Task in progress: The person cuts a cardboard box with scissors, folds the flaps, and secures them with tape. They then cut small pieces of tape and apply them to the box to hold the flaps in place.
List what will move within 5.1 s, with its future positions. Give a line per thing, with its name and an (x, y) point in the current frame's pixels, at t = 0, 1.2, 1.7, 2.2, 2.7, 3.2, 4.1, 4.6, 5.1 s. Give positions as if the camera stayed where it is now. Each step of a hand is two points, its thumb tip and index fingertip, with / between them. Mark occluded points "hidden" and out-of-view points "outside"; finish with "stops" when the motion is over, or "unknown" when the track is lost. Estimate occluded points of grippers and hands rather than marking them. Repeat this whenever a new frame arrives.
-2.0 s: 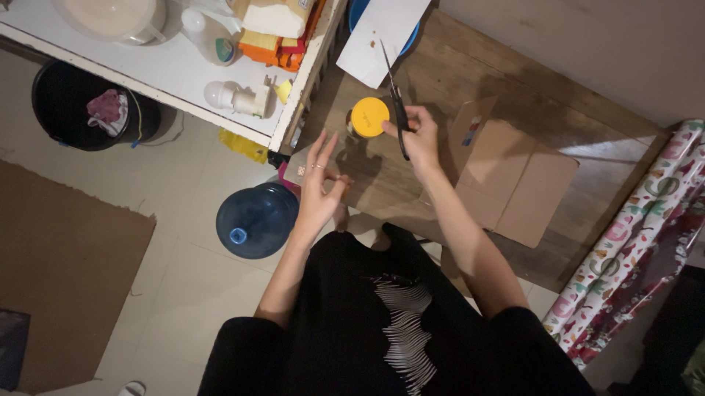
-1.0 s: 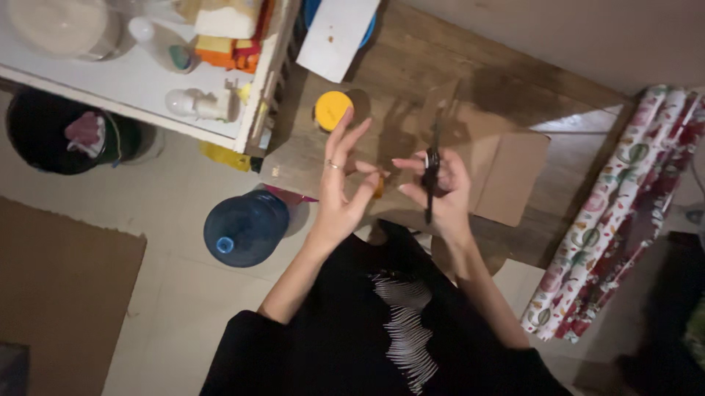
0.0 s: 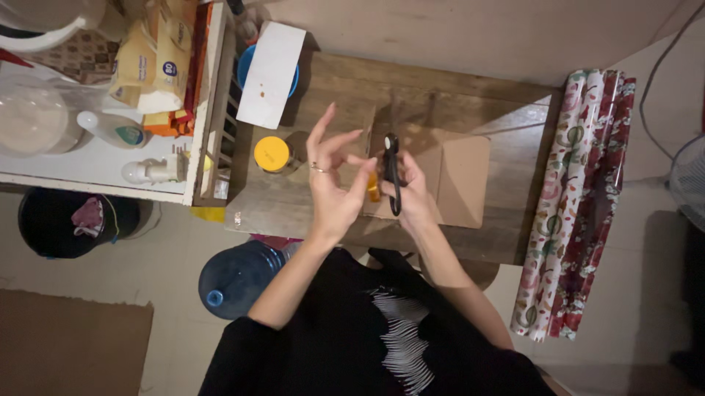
black-handled scissors: (391, 148) (430, 154) (418, 161) (488, 150) (462, 193) (437, 190) (429, 188) (403, 178) (398, 185)
small orange tape roll: (373, 186) (382, 168) (377, 193) (377, 177) (377, 197) (376, 204) (369, 206) (344, 167) (316, 175)
left hand: (371, 162)/(357, 132) (379, 171)/(377, 141) (386, 180)/(387, 171) (397, 192)/(396, 157) (390, 182)/(397, 154) (382, 191)/(400, 163) (381, 196)/(389, 150) (341, 185)/(350, 160) (290, 187)/(303, 158)
right hand: (378, 185)/(384, 158) (398, 176)/(420, 154) (395, 183)/(415, 160) (455, 175)/(469, 157) (473, 233)/(474, 187) (455, 222)/(450, 183) (454, 222)/(446, 178) (407, 196)/(422, 175) (367, 179)/(365, 166)

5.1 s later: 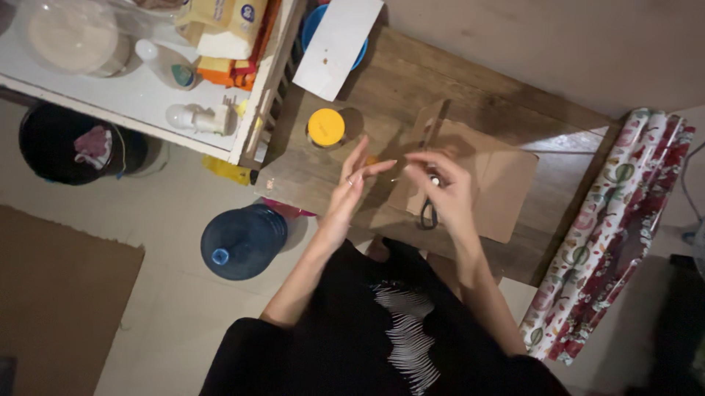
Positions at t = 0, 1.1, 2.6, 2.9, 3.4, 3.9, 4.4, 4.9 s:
small orange tape roll: (370, 164) hidden (332, 206) (364, 209) (337, 196) (334, 188) (357, 191) (393, 195)
left hand: (341, 171)/(360, 143) (318, 182)/(316, 139) (334, 214)/(338, 169) (354, 215)/(354, 179) (327, 179)/(322, 155) (328, 171)/(326, 159) (331, 192)/(333, 186) (384, 202)/(390, 185)
right hand: (413, 178)/(414, 165) (335, 156)/(336, 159) (396, 220)/(393, 206) (370, 222)/(366, 203) (352, 213)/(349, 201) (355, 215)/(352, 204) (365, 215)/(362, 205) (436, 221)/(455, 203)

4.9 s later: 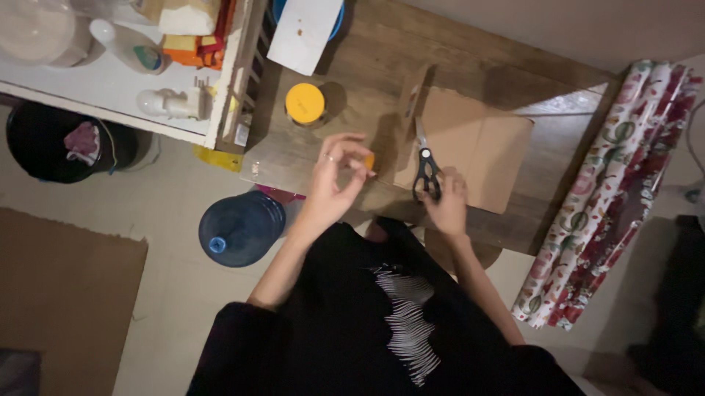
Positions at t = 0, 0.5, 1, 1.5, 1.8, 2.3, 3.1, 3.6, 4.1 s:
black-handled scissors: (425, 157) (448, 173) (526, 153) (517, 139) (540, 157) (546, 153) (536, 149) (523, 177) (494, 178)
small orange tape roll: (369, 162) (454, 155) (471, 187) (488, 168) (496, 174) (460, 184) (456, 170) (435, 184) (431, 181)
left hand: (361, 170)/(365, 151) (445, 163)/(447, 139) (488, 180)/(488, 162) (483, 174)/(492, 162) (482, 173)/(499, 161) (463, 156)/(472, 137) (467, 189)/(479, 162) (452, 169)/(472, 141) (435, 173)/(466, 143)
right hand: (424, 190)/(443, 169) (443, 187)/(452, 162) (467, 174)/(500, 144) (476, 169)/(493, 147) (476, 176)/(513, 154) (474, 175)/(511, 154) (510, 187)/(514, 150) (522, 223)/(530, 168) (519, 204)/(503, 173)

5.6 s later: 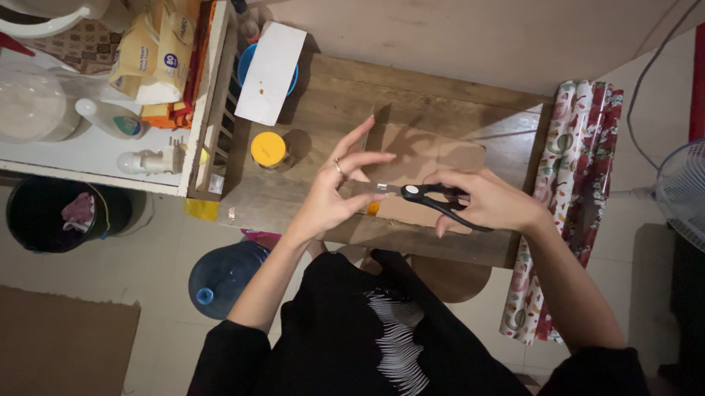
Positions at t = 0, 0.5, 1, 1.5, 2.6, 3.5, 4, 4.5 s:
black-handled scissors: (414, 191) (414, 170) (376, 188) (302, 197) (302, 197) (302, 197) (375, 188) (399, 192)
small orange tape roll: (372, 207) (351, 190) (309, 171) (282, 192) (265, 196) (284, 196) (347, 191) (374, 176)
left hand: (380, 199)/(389, 160) (355, 188)/(347, 146) (325, 192)/(332, 172) (307, 205)/(311, 187) (278, 201)/(256, 173) (297, 205)/(276, 172) (341, 193)/(331, 159) (365, 174)/(362, 137)
right hand: (441, 213)/(420, 188) (415, 198)/(426, 180) (389, 200)/(396, 191) (324, 197)/(323, 194) (308, 146)/(317, 148) (320, 136)/(337, 139) (401, 216)/(411, 198) (415, 213)/(412, 187)

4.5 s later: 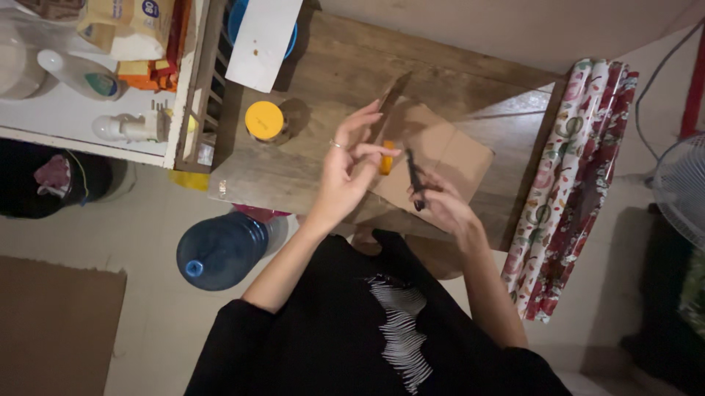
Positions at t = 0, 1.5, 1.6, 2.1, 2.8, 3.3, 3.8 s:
black-handled scissors: (413, 176) (576, 180) (577, 178) (577, 171) (566, 153) (527, 189) (517, 190)
small orange tape roll: (387, 158) (451, 153) (451, 154) (402, 172) (405, 160) (410, 179) (402, 184)
left hand: (377, 156)/(377, 115) (423, 150)/(435, 129) (423, 150)/(433, 128) (403, 144)/(413, 122) (425, 173)/(433, 147) (424, 162)/(441, 131) (407, 172)/(439, 143)
right hand: (420, 194)/(417, 167) (426, 160)/(458, 144) (424, 161)/(454, 146) (419, 168)/(450, 151) (461, 171)/(473, 145) (475, 227)/(489, 169) (478, 232)/(476, 166)

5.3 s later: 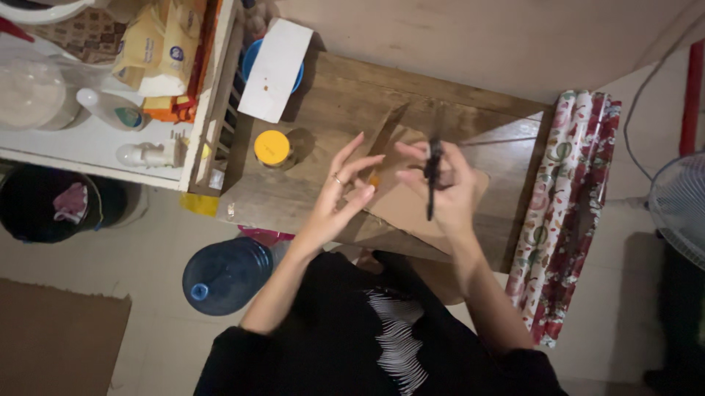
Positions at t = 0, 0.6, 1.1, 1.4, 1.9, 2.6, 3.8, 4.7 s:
black-handled scissors: (434, 154) (329, 150) (287, 117) (282, 122) (279, 127) (340, 141) (504, 219) (514, 209)
small orange tape roll: (373, 183) hidden hidden hidden hidden hidden (469, 247) (456, 219)
left hand: (374, 192)/(379, 160) (301, 195)/(283, 167) (264, 206)/(242, 182) (261, 206)/(239, 182) (266, 206)/(241, 180) (317, 201)/(303, 174) (493, 234)/(497, 195) (488, 224)/(498, 209)
right hand: (403, 175)/(418, 147) (324, 182)/(328, 157) (300, 140)/(294, 120) (297, 143)/(290, 124) (292, 146)/(288, 124) (363, 160)/(353, 128) (468, 249)/(479, 217) (478, 220)/(496, 206)

